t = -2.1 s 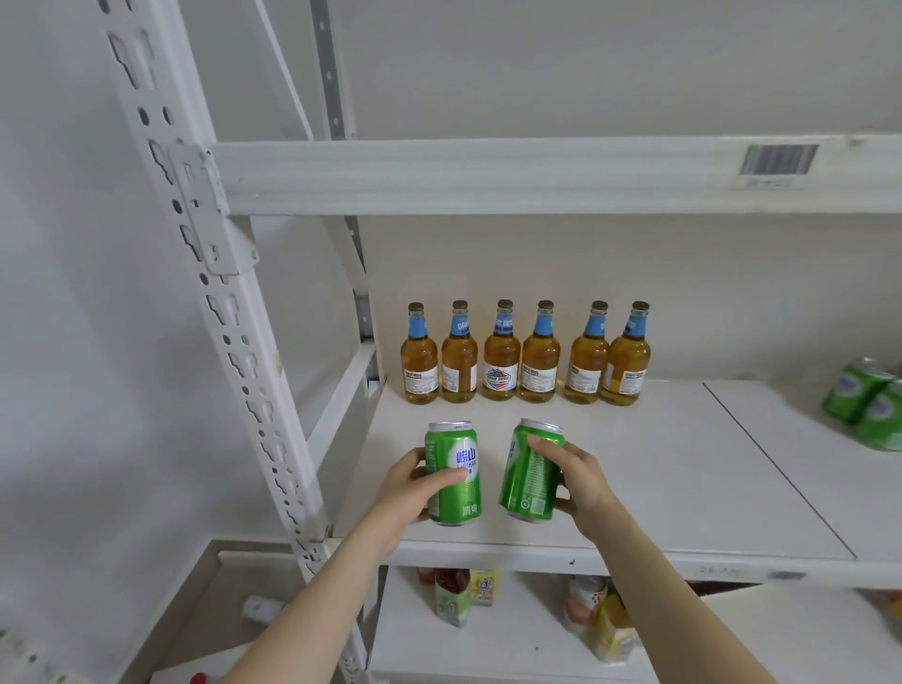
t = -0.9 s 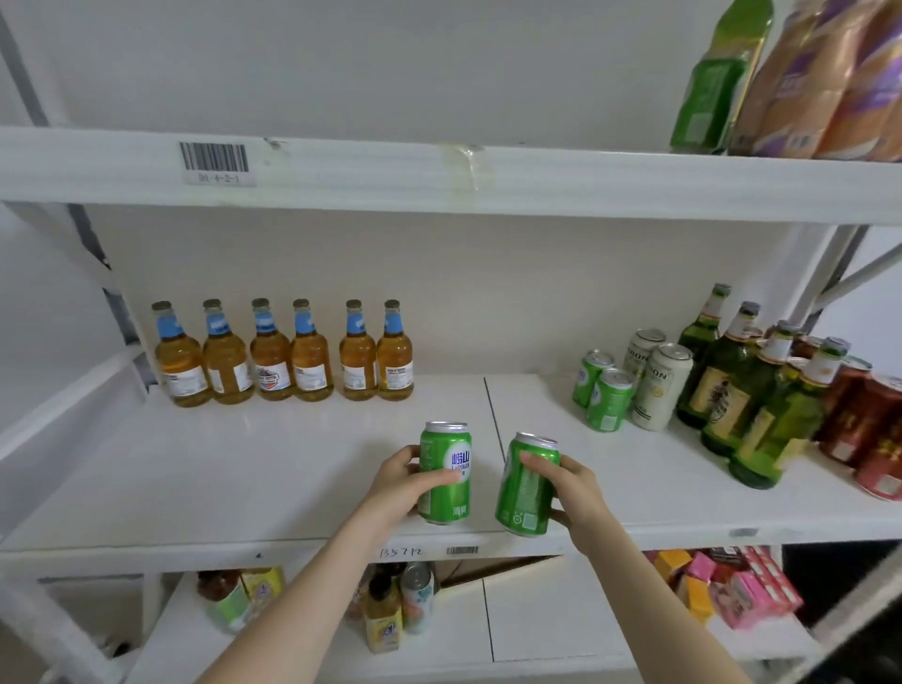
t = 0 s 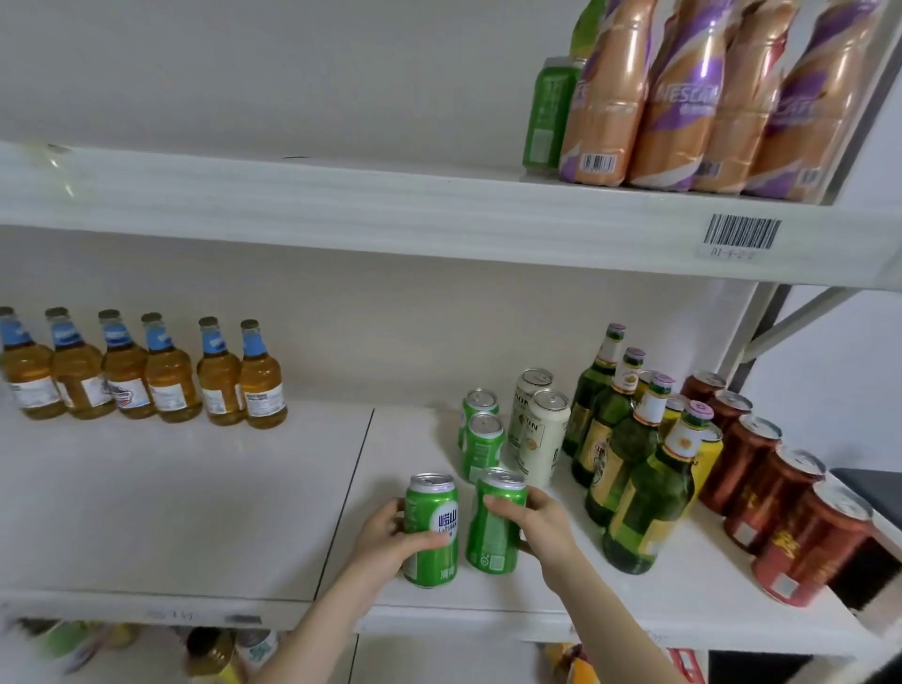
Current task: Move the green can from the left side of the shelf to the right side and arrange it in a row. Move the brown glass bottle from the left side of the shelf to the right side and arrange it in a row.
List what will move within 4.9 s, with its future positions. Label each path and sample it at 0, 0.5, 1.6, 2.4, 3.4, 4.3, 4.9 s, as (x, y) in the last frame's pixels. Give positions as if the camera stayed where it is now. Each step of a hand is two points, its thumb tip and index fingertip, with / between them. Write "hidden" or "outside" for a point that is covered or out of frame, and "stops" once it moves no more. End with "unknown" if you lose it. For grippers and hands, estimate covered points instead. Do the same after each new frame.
green can: (431, 529) (418, 508) (414, 520) (487, 525) (491, 514) stops
green can: (496, 522) (487, 487) (483, 473) stops
left hand: (448, 545)/(429, 511) (437, 523)/(414, 491) (402, 571)/(396, 523) (473, 575)/(467, 529) (468, 562)/(464, 520) (276, 592)/(270, 528) (90, 581)/(101, 515)
right hand: (485, 505)/(497, 492) (471, 487)/(487, 466) (455, 524)/(474, 501) (490, 541)/(498, 512) (496, 528)/(511, 514) (402, 612)/(435, 550) (211, 614)/(259, 544)

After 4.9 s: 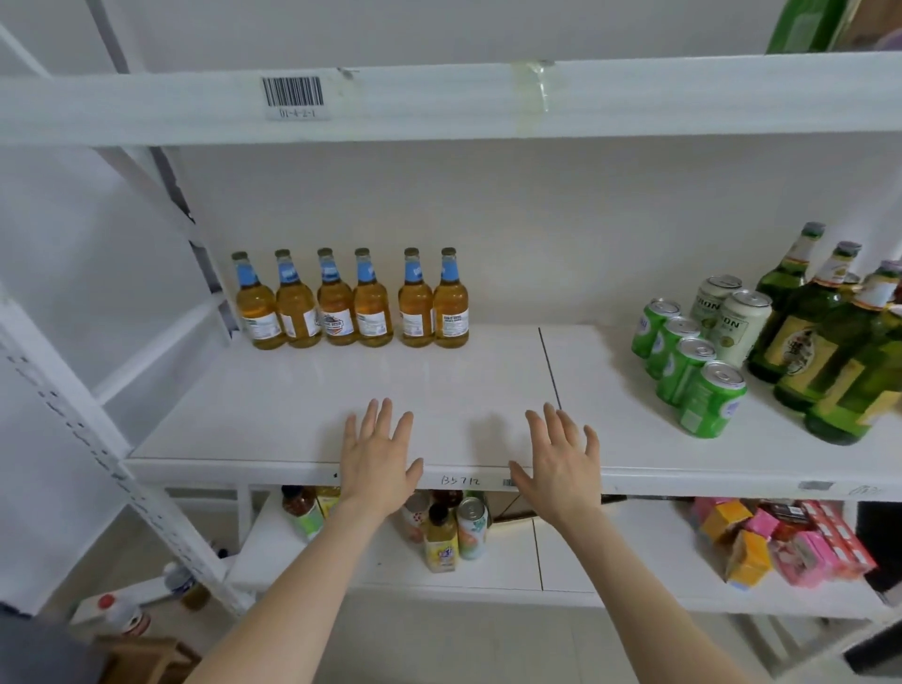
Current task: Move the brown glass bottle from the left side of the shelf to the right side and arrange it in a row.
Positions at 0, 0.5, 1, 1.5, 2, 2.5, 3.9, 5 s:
brown glass bottle with blue neck label: (451, 306) (451, 306) (451, 306) (451, 305) (462, 313) (474, 331) (653, 400) (623, 324)
brown glass bottle with blue neck label: (414, 306) (414, 306) (414, 306) (417, 306) (420, 316) (405, 333) (575, 398) (566, 325)
left hand: (422, 450)/(408, 404) (413, 381)/(398, 343) (422, 336)/(399, 306) (429, 322)/(415, 308) (434, 332)/(418, 314) (421, 341)/(412, 338) (599, 419)/(572, 400) (586, 348)/(560, 328)
right hand: (513, 473)/(535, 423) (482, 383)/(500, 344) (453, 324)/(476, 291) (442, 309)/(456, 295) (453, 306)/(465, 304) (470, 315)/(473, 322) (640, 385)/(648, 382) (607, 321)/(628, 314)

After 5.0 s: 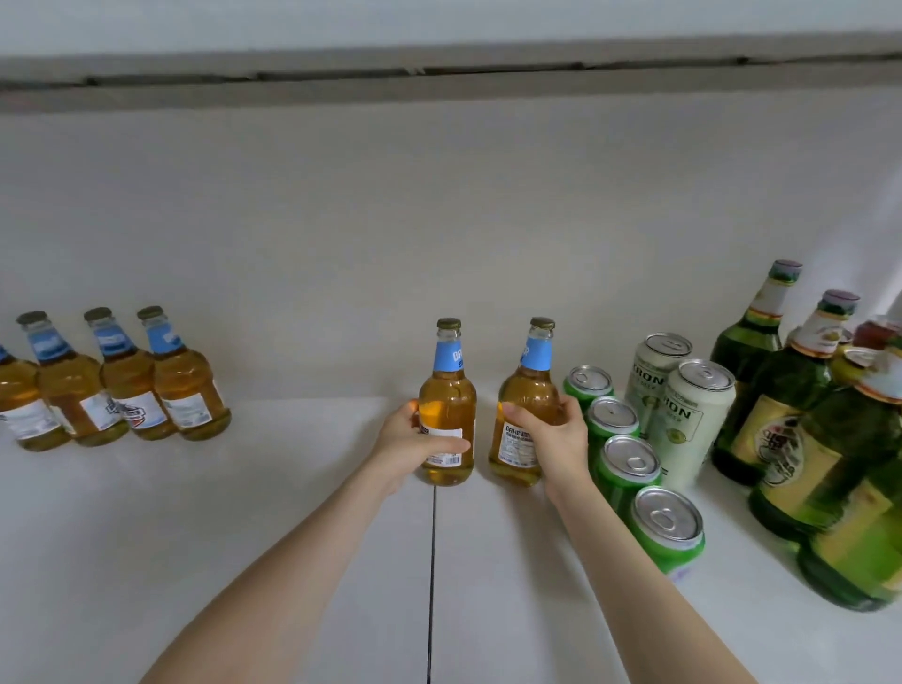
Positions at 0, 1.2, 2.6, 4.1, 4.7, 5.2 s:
brown glass bottle with blue neck label: (526, 412) (519, 399) stops
brown glass bottle with blue neck label: (447, 413) (461, 399) (466, 390) stops
left hand: (473, 450)/(446, 413) (459, 442)/(444, 411) (436, 437)/(424, 408) outside outside (95, 453)/(66, 393)
right hand: (503, 407)/(536, 393) (510, 427)/(535, 406) (504, 445)/(540, 424) outside/(146, 683) (44, 592)/(111, 497) (151, 438)/(197, 381)

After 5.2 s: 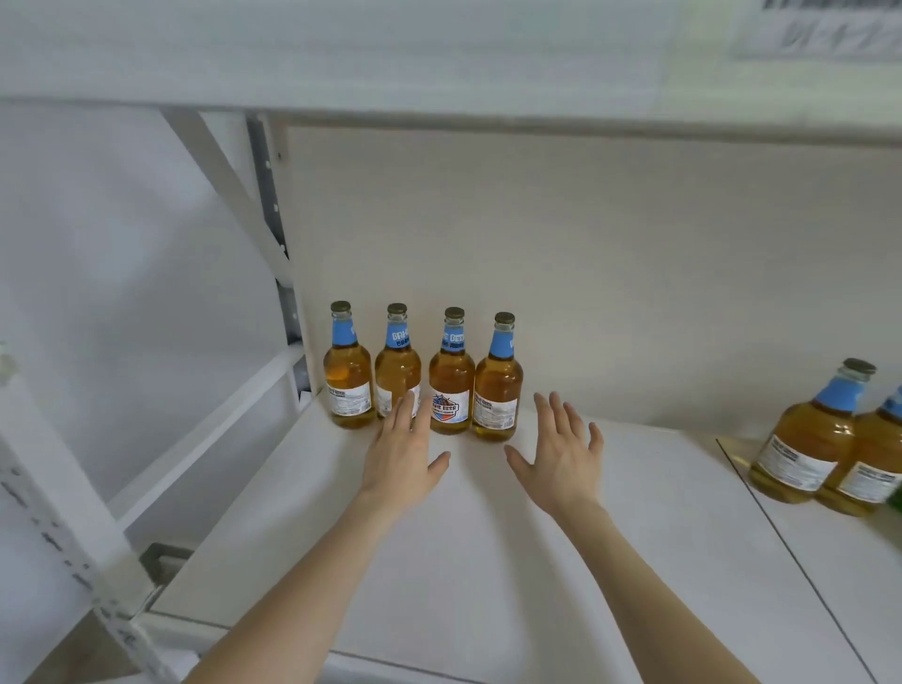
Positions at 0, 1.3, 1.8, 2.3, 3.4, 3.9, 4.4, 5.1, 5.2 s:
brown glass bottle with blue neck label: (498, 386) (526, 416) (567, 466) (600, 523) outside outside outside outside outside
brown glass bottle with blue neck label: (451, 379) (457, 409) (441, 451) (433, 534) outside outside (855, 506) stops
left hand: (453, 443)/(427, 383) (474, 440)/(459, 410) (469, 475)/(453, 457) (461, 561)/(442, 530) outside outside (889, 563)/(819, 498) (875, 568)/(822, 495) (850, 575)/(813, 504)
right hand: (508, 438)/(543, 389) (522, 405)/(525, 401) (564, 442)/(559, 450) (602, 497)/(591, 498) outside outside outside outside outside

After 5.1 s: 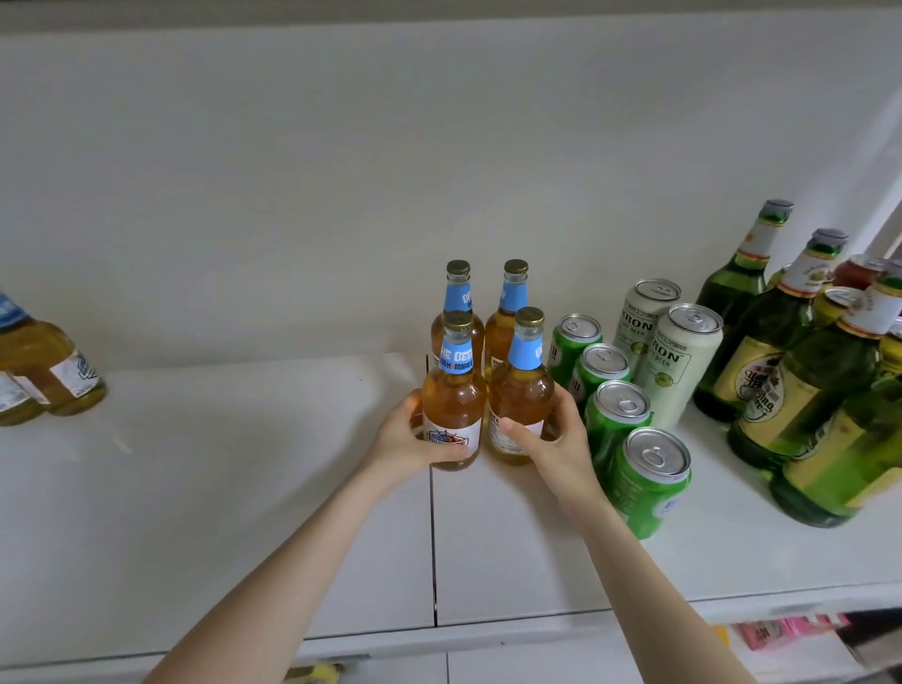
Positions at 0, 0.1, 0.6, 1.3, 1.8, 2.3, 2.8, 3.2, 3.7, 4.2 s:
brown glass bottle with blue neck label: (520, 396) (520, 396) (521, 390) (520, 377) (522, 376) (521, 384) stops
brown glass bottle with blue neck label: (452, 401) (453, 401) (459, 394) (460, 379) stops
left hand: (470, 454)/(449, 395) (455, 464)/(438, 406) (460, 445)/(439, 407) (463, 424)/(441, 392) (467, 423)/(444, 393) (421, 440)/(399, 400) (362, 538)/(343, 467) outside/(193, 599) outside outside
right hand: (502, 426)/(531, 382) (504, 436)/(534, 391) (513, 425)/(535, 393) (515, 410)/(535, 382) (515, 410)/(538, 383) (515, 445)/(549, 415) (490, 558)/(530, 473) outside/(412, 564) outside/(95, 609) outside

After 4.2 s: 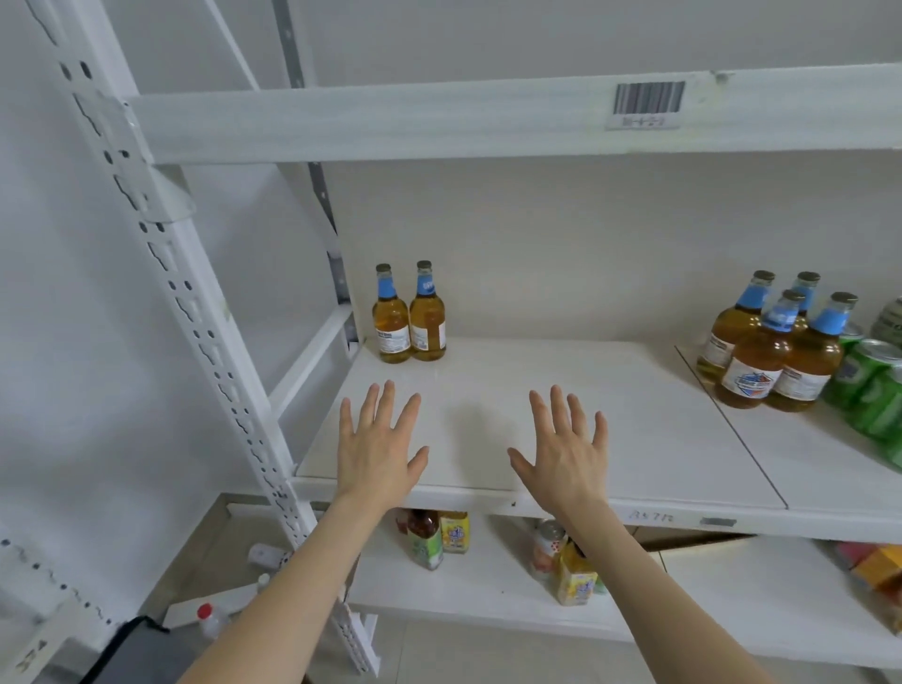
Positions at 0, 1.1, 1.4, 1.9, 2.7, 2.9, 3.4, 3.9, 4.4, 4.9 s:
brown glass bottle with blue neck label: (427, 317) (427, 317) (427, 315) (437, 322) (494, 345) (505, 351) (560, 399) (713, 471) outside outside
brown glass bottle with blue neck label: (390, 320) (390, 320) (393, 318) (387, 329) (404, 358) (410, 362) (445, 412) (589, 475) (837, 492) (818, 406)
left hand: (429, 437)/(415, 385) (400, 338)/(375, 316) (405, 338)/(387, 319) (401, 342)/(384, 329) (419, 367)/(405, 361) (428, 374)/(412, 363) (466, 435)/(446, 410) (619, 512)/(584, 474) (895, 529)/(809, 484) (852, 439)/(800, 405)
right hand: (509, 441)/(538, 386) (424, 325)/(448, 303) (419, 324)/(434, 306) (431, 322)/(444, 317) (491, 332)/(496, 341) (501, 338)/(504, 345) (555, 389)/(555, 386) (708, 462)/(697, 447) outside outside

